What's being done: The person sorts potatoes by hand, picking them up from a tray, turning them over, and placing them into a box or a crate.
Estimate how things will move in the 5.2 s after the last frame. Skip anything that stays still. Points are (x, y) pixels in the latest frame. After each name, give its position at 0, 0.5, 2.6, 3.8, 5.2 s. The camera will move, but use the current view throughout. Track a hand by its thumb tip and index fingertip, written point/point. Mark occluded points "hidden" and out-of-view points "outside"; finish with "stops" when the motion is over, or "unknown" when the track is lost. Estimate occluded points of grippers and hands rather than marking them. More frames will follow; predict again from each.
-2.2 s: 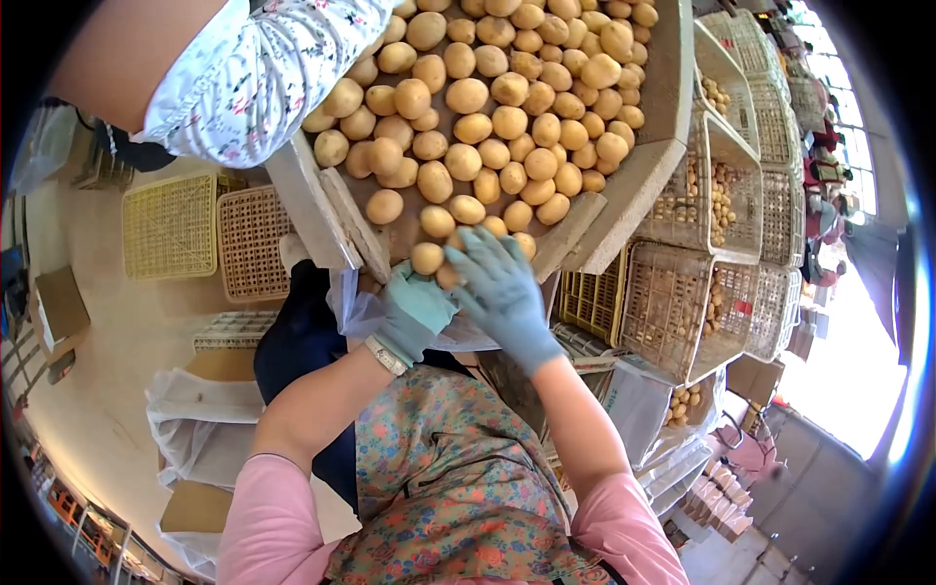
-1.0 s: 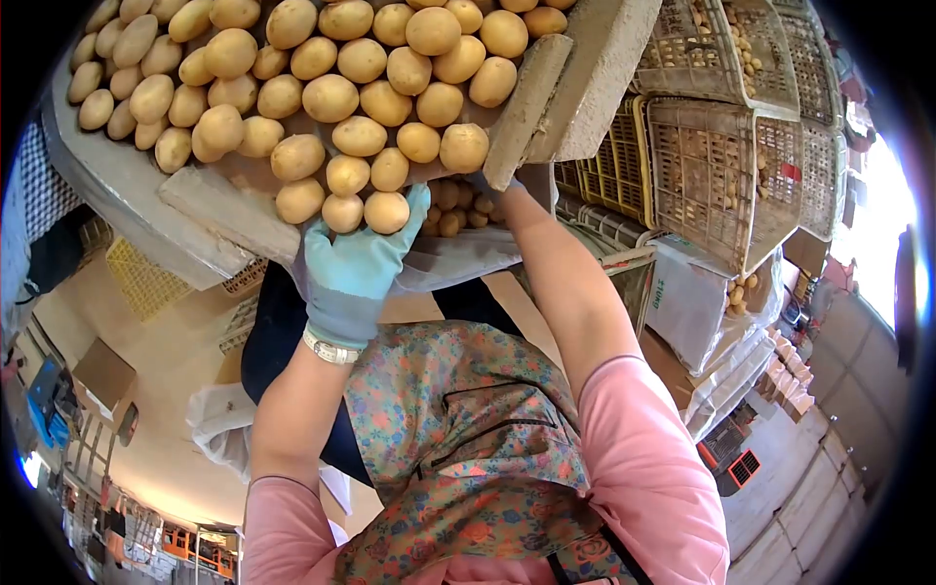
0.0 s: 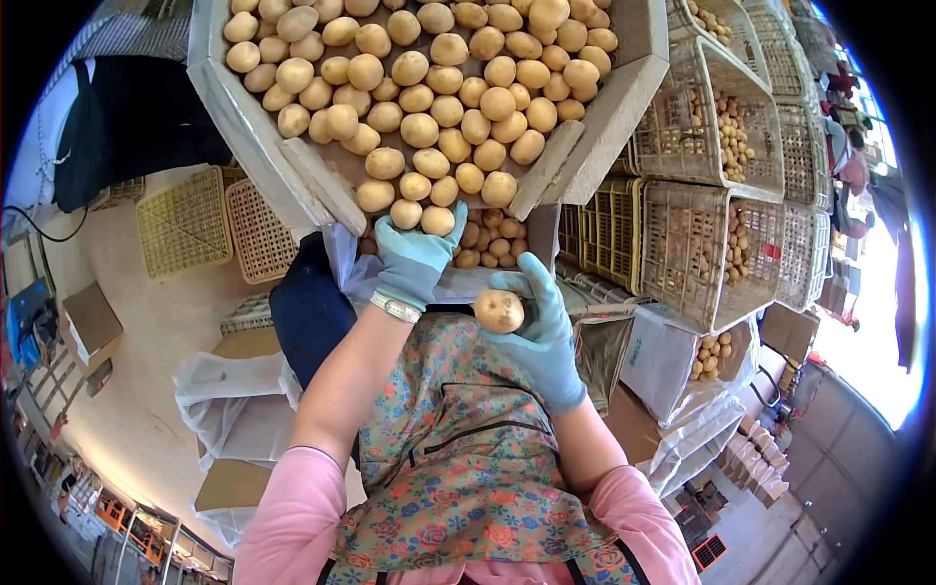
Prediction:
right hand: (483, 336)/(518, 254) (539, 298)/(500, 257) (380, 187)/(374, 151) (453, 205)/(455, 171) (475, 207)/(461, 167)

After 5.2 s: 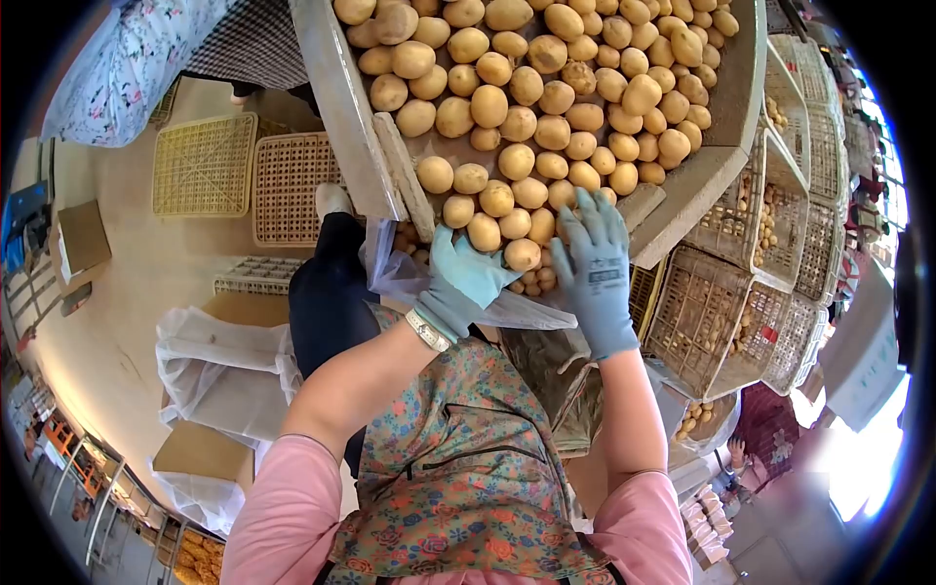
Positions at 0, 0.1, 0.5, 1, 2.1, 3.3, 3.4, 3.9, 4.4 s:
brownish potato: hidden hidden hidden hidden hidden (560, 383) (572, 414) (610, 416) (807, 528)
left hand: (446, 211)/(497, 196) (450, 212)/(496, 197) (480, 230)/(514, 204) (516, 251)/(507, 206) (447, 210)/(491, 199) (463, 196)/(492, 189) (469, 192)/(494, 188) (447, 183)/(477, 178) (463, 183)/(503, 178)
right hand: (550, 244)/(551, 201) (551, 241)/(558, 204) (550, 282)/(565, 245) (503, 173)/(515, 151) (803, 307)/(820, 311) (579, 376)/(558, 360) (588, 404)/(577, 399) (631, 406)/(621, 399) (812, 540)/(824, 521)

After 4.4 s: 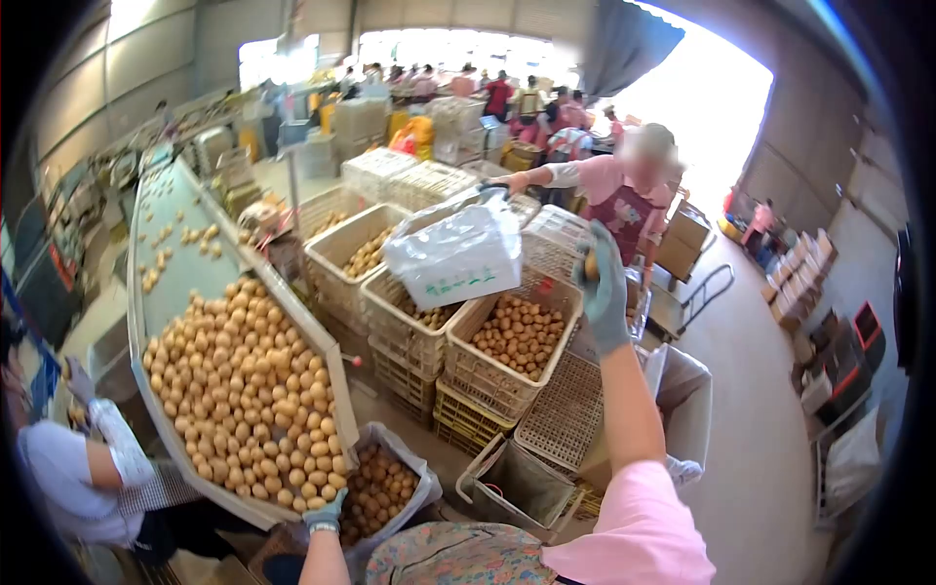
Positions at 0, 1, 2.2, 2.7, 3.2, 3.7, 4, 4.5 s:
brownish potato: (591, 266) (399, 492) hidden hidden hidden hidden hidden hidden
left hand: (294, 495)/(308, 478) (310, 497)/(311, 484) (301, 505)/(315, 480) (303, 514)/(314, 491) stops
right hand: (604, 247)/(592, 232) (401, 472)/(385, 483) (374, 509)/(363, 500) (314, 500)/(297, 489) (313, 499)/(294, 480) (330, 477)/(314, 469) (313, 501)/(298, 493) (327, 477)/(310, 464)

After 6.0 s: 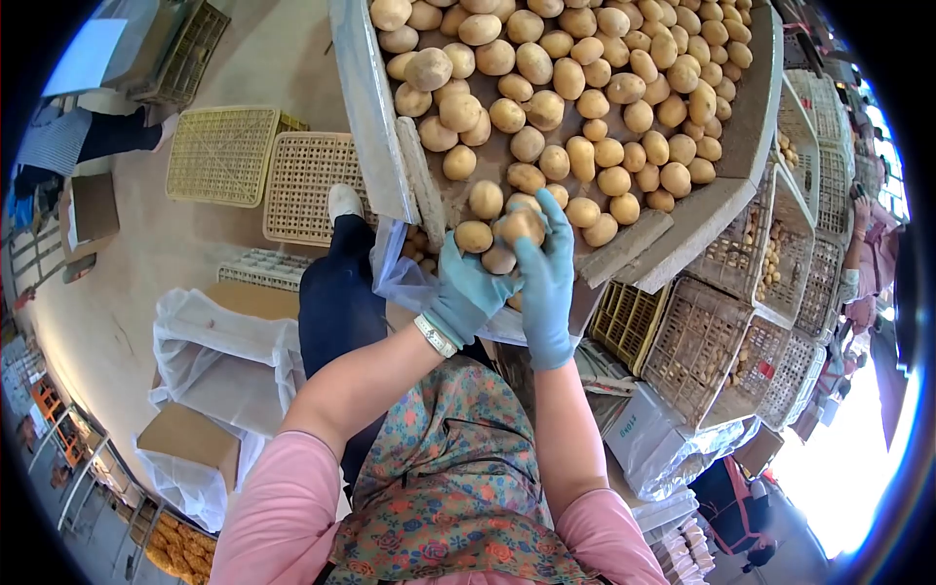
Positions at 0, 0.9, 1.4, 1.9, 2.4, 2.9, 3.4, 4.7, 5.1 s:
yellow potato: (522, 230) (663, 309) hidden hidden hidden hidden hidden hidden hidden
tan potato: hidden hidden hidden hidden hidden hidden (597, 231) (537, 351) (539, 344)
left hand: (452, 226)/(508, 218) (481, 204)/(527, 196) (463, 235)/(502, 214) (457, 227)/(503, 215) (458, 232)/(499, 221) (458, 235)/(496, 219) (457, 223)/(508, 215) (465, 221)/(517, 212) (469, 224)/(517, 212)
right hand: (520, 241)/(532, 203) (682, 299)/(676, 311) (545, 278)/(549, 259) (514, 268)/(525, 232) (468, 200)/(512, 159) (475, 233)/(490, 197) (606, 198)/(602, 180) (570, 338)/(535, 322) (565, 339)/(525, 320)

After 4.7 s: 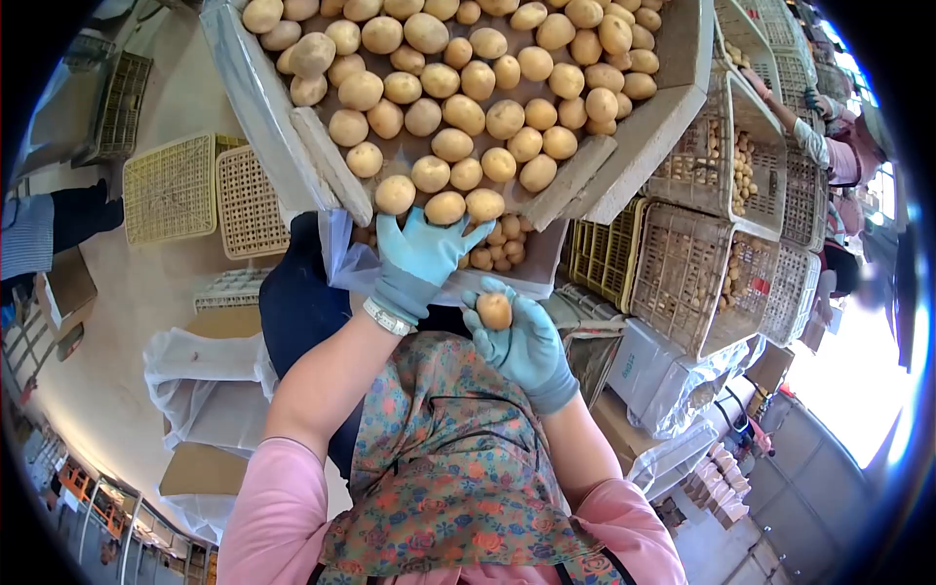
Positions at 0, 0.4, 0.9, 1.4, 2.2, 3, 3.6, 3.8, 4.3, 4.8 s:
tan potato: (494, 310) (490, 302) (576, 345) (555, 337) hidden hidden hidden hidden hidden hidden
left hand: (390, 193)/(445, 171) (394, 195)/(444, 171) (389, 192)/(439, 166) (393, 191)/(442, 174) (453, 230)/(428, 185) (389, 202)/(431, 177) (387, 202)/(436, 179) stops
right hand: (525, 289)/(486, 280) (515, 292)/(470, 281) (573, 355)/(580, 332) (542, 349)/(563, 317) (362, 182)/(343, 135) (478, 106)/(484, 68) (478, 58)/(480, 54) (489, 79)/(491, 74) (666, 164)/(664, 128) (465, 198)/(450, 170)

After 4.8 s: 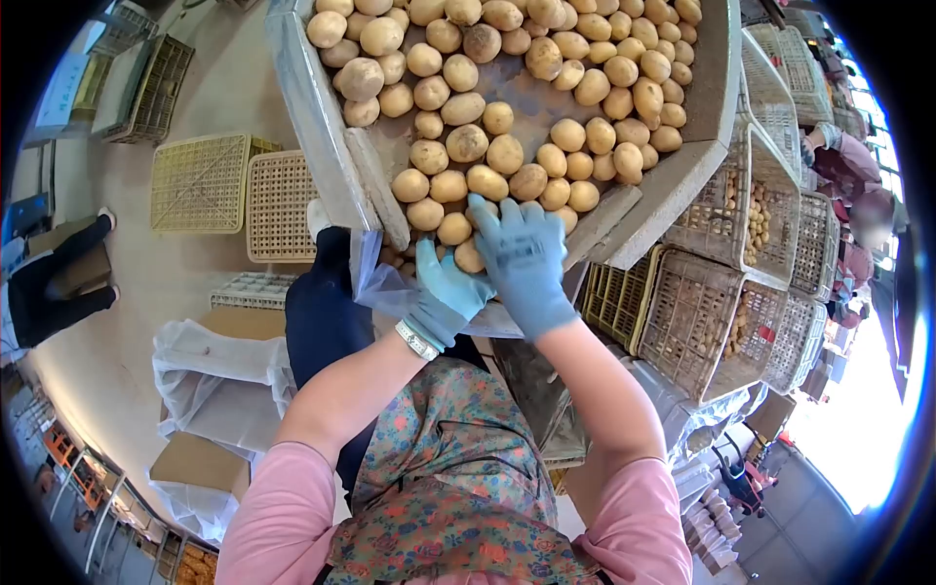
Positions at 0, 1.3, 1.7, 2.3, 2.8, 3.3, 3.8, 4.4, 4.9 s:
dark-spotted potato: (467, 143) (467, 143) (467, 143) (452, 162) (606, 171) (736, 200) hidden hidden hidden
left hand: (424, 227)/(476, 214) (441, 223)/(492, 217) (489, 270)/(486, 232) (426, 227)/(469, 215) (429, 223)/(471, 206) (427, 223)/(472, 204) (428, 231)/(460, 218) (427, 224)/(465, 207) (419, 225)/(462, 205)
right hand: (499, 234)/(488, 206) (716, 449)/(718, 433) (443, 252)/(436, 211) (443, 177)/(467, 114) (594, 166)/(620, 122) (723, 200)/(745, 196) (588, 142)/(625, 128) (486, 221)/(479, 185) (481, 196)/(498, 168)

